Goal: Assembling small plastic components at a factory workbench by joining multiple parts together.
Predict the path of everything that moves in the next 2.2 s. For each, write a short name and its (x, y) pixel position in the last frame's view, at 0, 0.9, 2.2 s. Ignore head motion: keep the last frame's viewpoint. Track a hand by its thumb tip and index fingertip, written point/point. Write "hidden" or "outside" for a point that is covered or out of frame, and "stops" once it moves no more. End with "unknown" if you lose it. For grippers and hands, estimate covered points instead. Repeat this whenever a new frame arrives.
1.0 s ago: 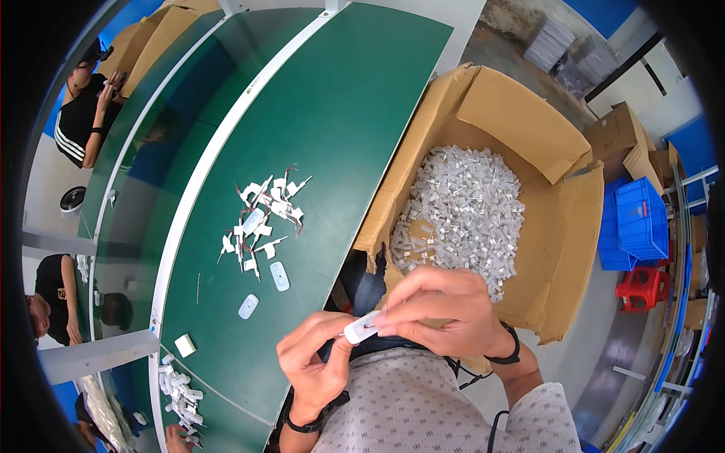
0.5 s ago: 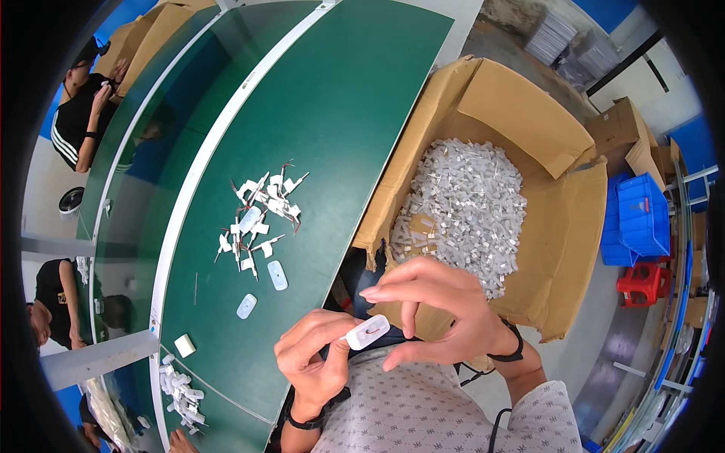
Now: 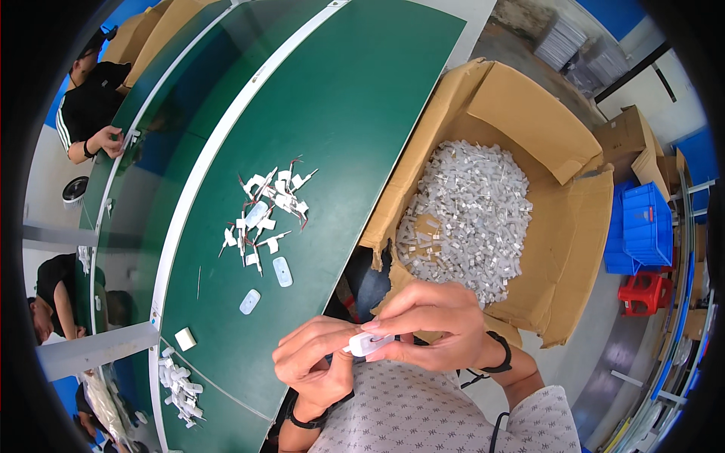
left hand: (363, 333)/(357, 331) (169, 411)/(166, 410) (190, 333)/(185, 333)
right hand: (378, 352)/(370, 324) (475, 187)/(483, 178) (477, 263)/(481, 262)

